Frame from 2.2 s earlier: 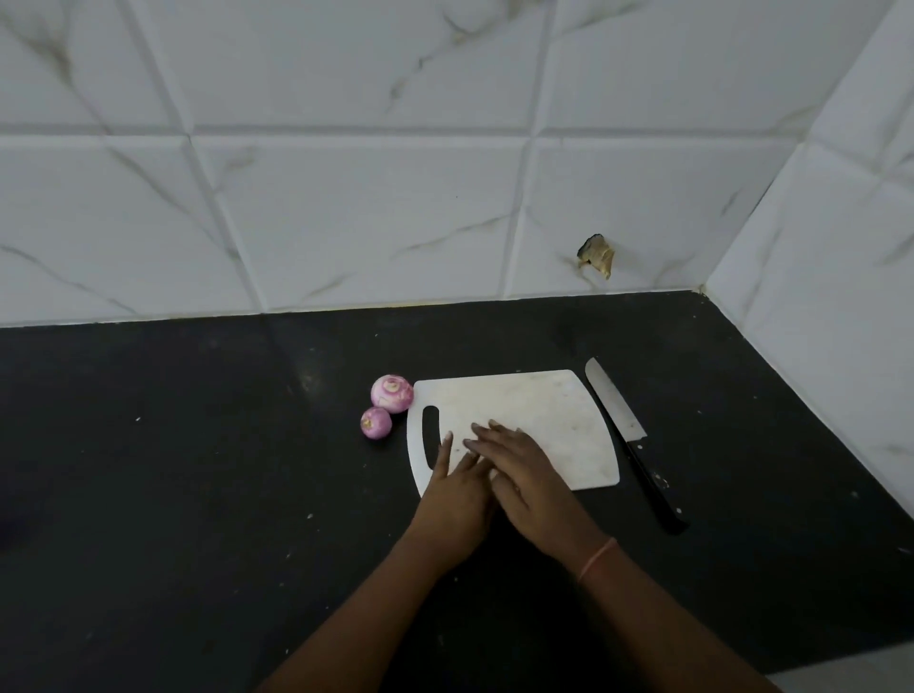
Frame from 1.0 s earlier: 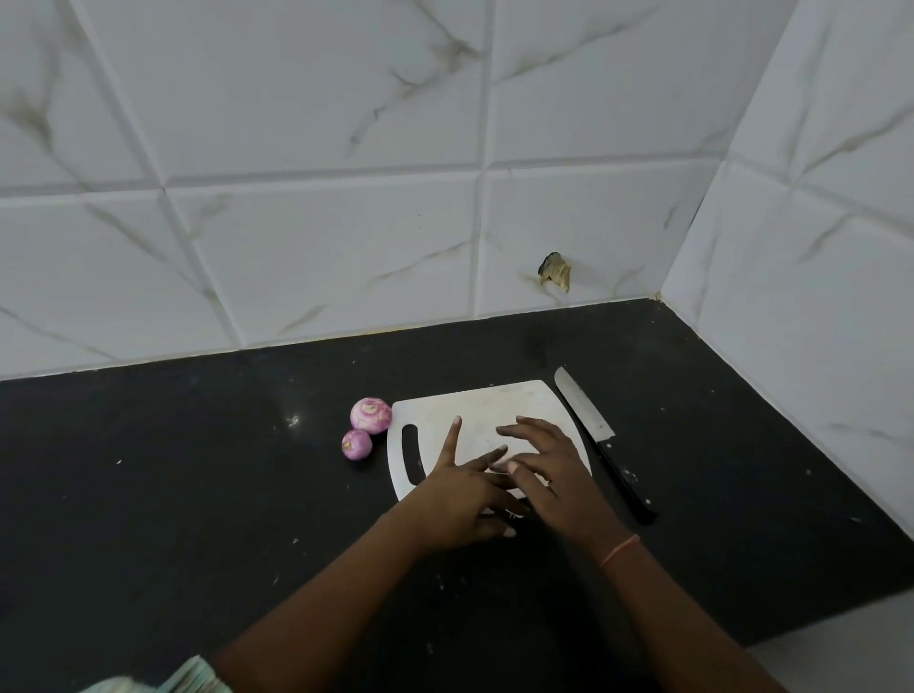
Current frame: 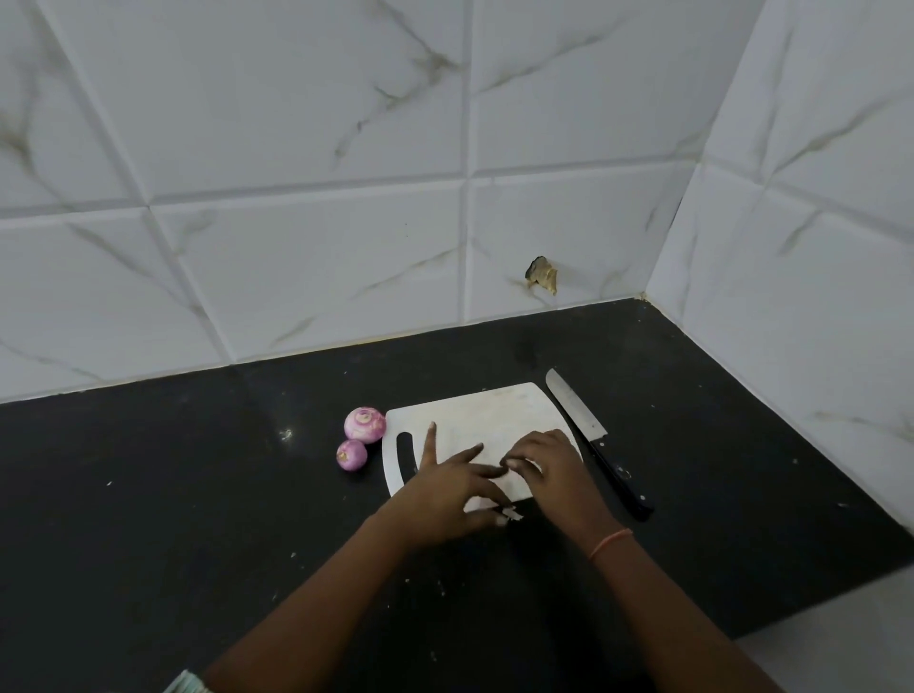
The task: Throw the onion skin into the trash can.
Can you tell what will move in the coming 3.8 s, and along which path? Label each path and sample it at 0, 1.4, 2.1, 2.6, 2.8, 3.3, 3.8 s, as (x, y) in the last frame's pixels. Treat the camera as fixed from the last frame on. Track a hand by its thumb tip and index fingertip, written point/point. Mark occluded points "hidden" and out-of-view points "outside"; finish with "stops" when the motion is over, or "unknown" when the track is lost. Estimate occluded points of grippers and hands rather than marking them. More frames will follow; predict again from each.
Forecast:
onion skin scraps: (510, 514) (510, 514) (479, 511) (492, 512) (490, 512) (490, 512) (480, 515)
left hand: (503, 511)/(510, 498) (450, 499)/(439, 440) (453, 497)/(444, 445) (457, 510)/(450, 450) (456, 512)/(450, 448) (458, 501)/(455, 440) (451, 502)/(457, 448)
right hand: (514, 459)/(502, 462) (521, 415)/(536, 380) (487, 497)/(472, 452) (524, 511)/(507, 460) (518, 518)/(516, 459) (509, 535)/(501, 473) (473, 518)/(479, 495)

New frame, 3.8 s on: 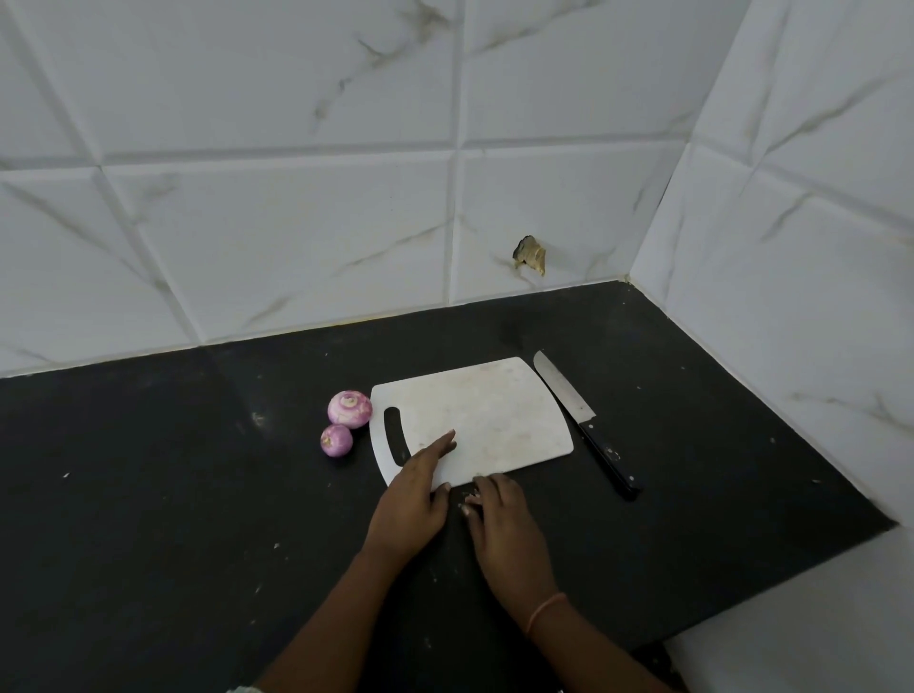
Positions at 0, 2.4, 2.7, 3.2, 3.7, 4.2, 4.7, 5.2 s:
larger peeled red onion: (348, 409) (348, 409) (348, 409) (348, 409) (348, 409) (344, 410) (427, 382) (428, 391)
smaller peeled red onion: (336, 440) (336, 440) (336, 440) (336, 440) (336, 440) (333, 437) (426, 422) (439, 428)
left hand: (442, 487)/(448, 433) outside outside (876, 636)/(884, 680) (401, 466)/(383, 433) (352, 446)/(336, 428) (438, 428)/(426, 408) (455, 440)/(438, 412)
right hand: (465, 503)/(471, 479) outside outside (863, 666)/(858, 636) (509, 463)/(502, 441) (363, 431)/(332, 393) (424, 400)/(417, 362) (438, 413)/(414, 369)

